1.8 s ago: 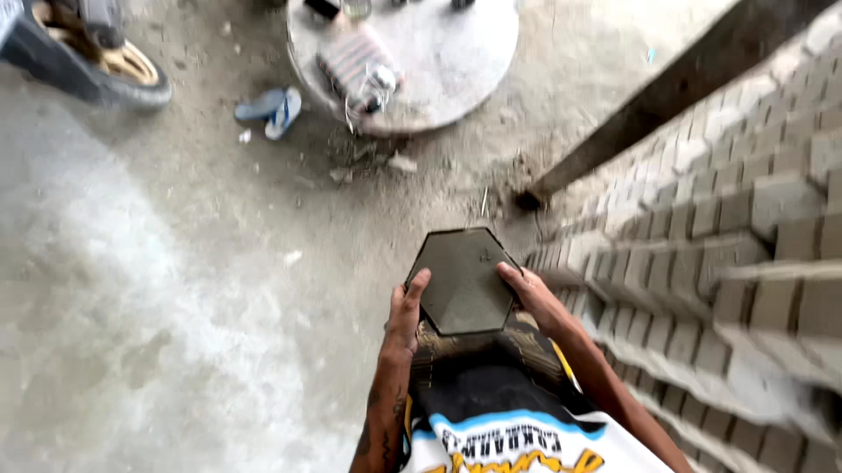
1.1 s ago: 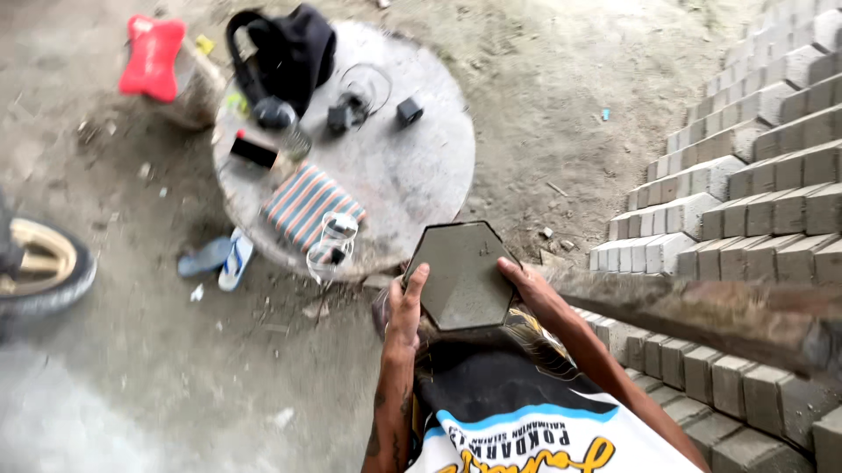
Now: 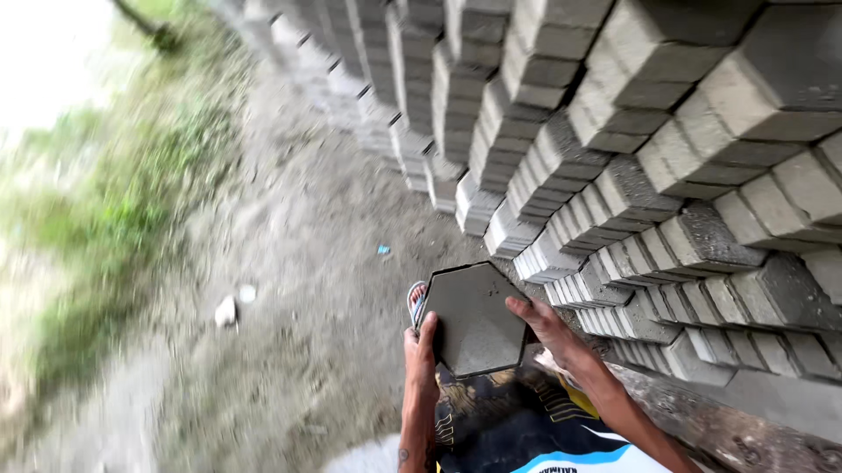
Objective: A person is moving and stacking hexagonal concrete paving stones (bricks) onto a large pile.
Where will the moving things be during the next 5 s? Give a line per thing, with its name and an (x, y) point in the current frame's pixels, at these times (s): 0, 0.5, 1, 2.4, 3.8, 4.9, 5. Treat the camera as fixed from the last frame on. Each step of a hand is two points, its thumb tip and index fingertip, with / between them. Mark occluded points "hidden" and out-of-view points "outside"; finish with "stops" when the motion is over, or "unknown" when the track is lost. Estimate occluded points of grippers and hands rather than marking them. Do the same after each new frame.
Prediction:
gray hexagonal concrete paver: (475, 319) (584, 109) outside outside hidden hidden hidden
left hand: (430, 316)/(430, 318) (538, 65)/(522, 94) outside/(605, 22) outside (522, 459)/outside outside outside
right hand: (514, 305)/(524, 294) (637, 123)/(632, 136) (631, 66)/(750, 28) (690, 4)/outside outside/(579, 453) outside outside

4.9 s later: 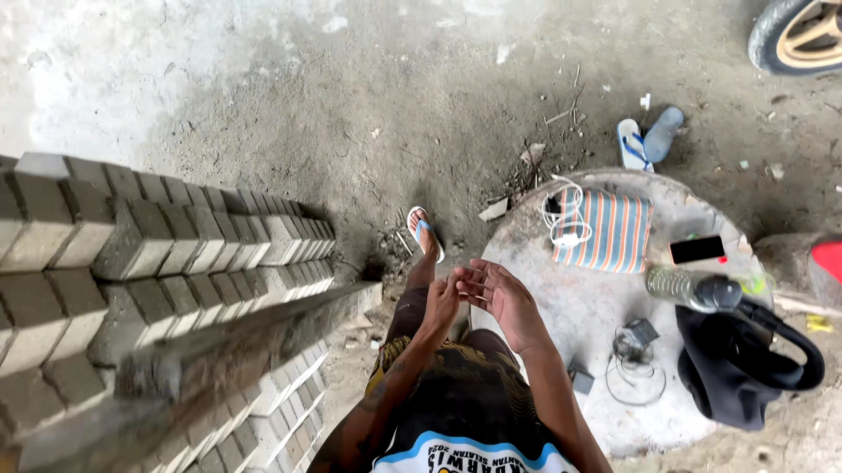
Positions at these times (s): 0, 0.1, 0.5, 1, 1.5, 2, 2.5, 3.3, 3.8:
left hand: (458, 268)/(475, 284) (451, 236)/(467, 243) (329, 58)/(352, 61) outside outside outside outside outside outside
right hand: (492, 269)/(471, 261) (483, 229)/(464, 225) (387, 39)/(379, 51) outside outside outside outside outside outside

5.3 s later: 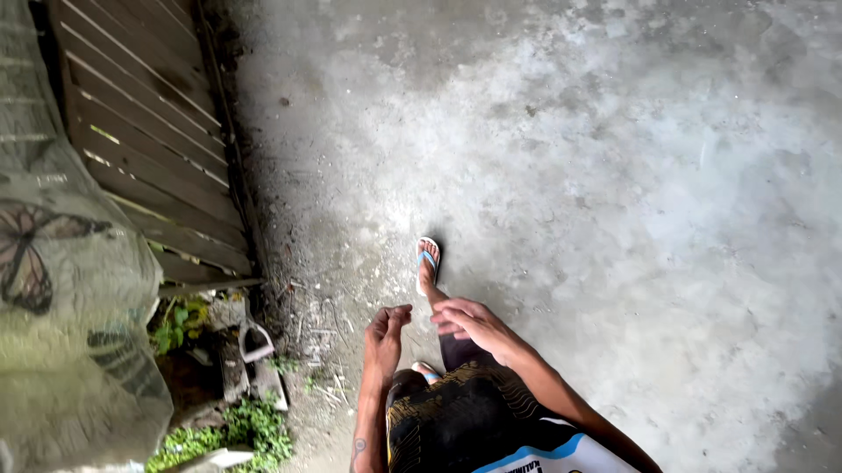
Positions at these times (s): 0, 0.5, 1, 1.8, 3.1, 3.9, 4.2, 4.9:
left hand: (400, 307)/(412, 314) (353, 65)/(364, 73) outside outside outside outside outside outside
right hand: (443, 308)/(433, 308) (382, 26)/(373, 37) outside outside outside outside outside outside

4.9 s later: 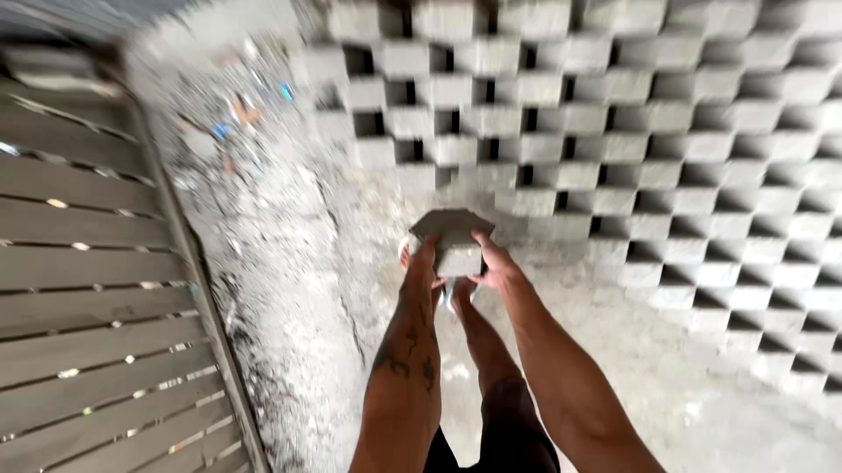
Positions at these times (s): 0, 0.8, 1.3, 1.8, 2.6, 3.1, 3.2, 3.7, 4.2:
gray hexagonal concrete paver: (454, 240) (432, 426) outside outside outside outside outside outside outside
left hand: (437, 233)/(424, 258) outside/(306, 402) outside outside outside outside outside outside outside
right hand: (468, 227)/(478, 251) outside/(539, 458) outside outside outside outside outside outside outside

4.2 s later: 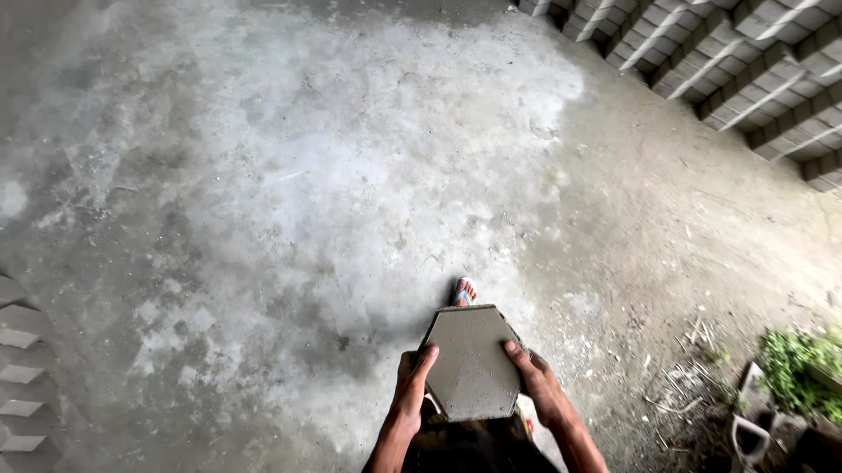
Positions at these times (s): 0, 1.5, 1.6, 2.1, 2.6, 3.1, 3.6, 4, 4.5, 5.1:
gray hexagonal concrete paver: (472, 363) outside outside outside outside outside outside outside outside outside
left hand: (432, 351)/(429, 360) outside outside outside outside outside outside outside outside outside
right hand: (510, 345)/(497, 350) outside outside outside outside outside outside outside outside outside

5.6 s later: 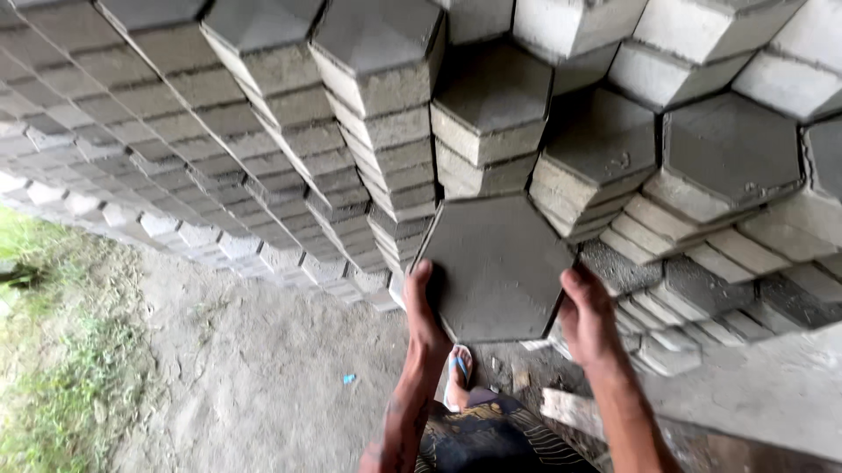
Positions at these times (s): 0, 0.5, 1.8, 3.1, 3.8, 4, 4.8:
gray hexagonal concrete paver: (495, 268) (509, 126) (504, 52) (495, 41) hidden hidden hidden
left hand: (434, 250)/(421, 248) (440, 94)/(453, 122) (479, 109)/(489, 76) (415, 387)/(429, 387) outside outside outside
right hand: (565, 267)/(551, 263) (522, 176)/(576, 119) (541, 75)/(570, 42) (451, 391)/(445, 387) outside outside outside

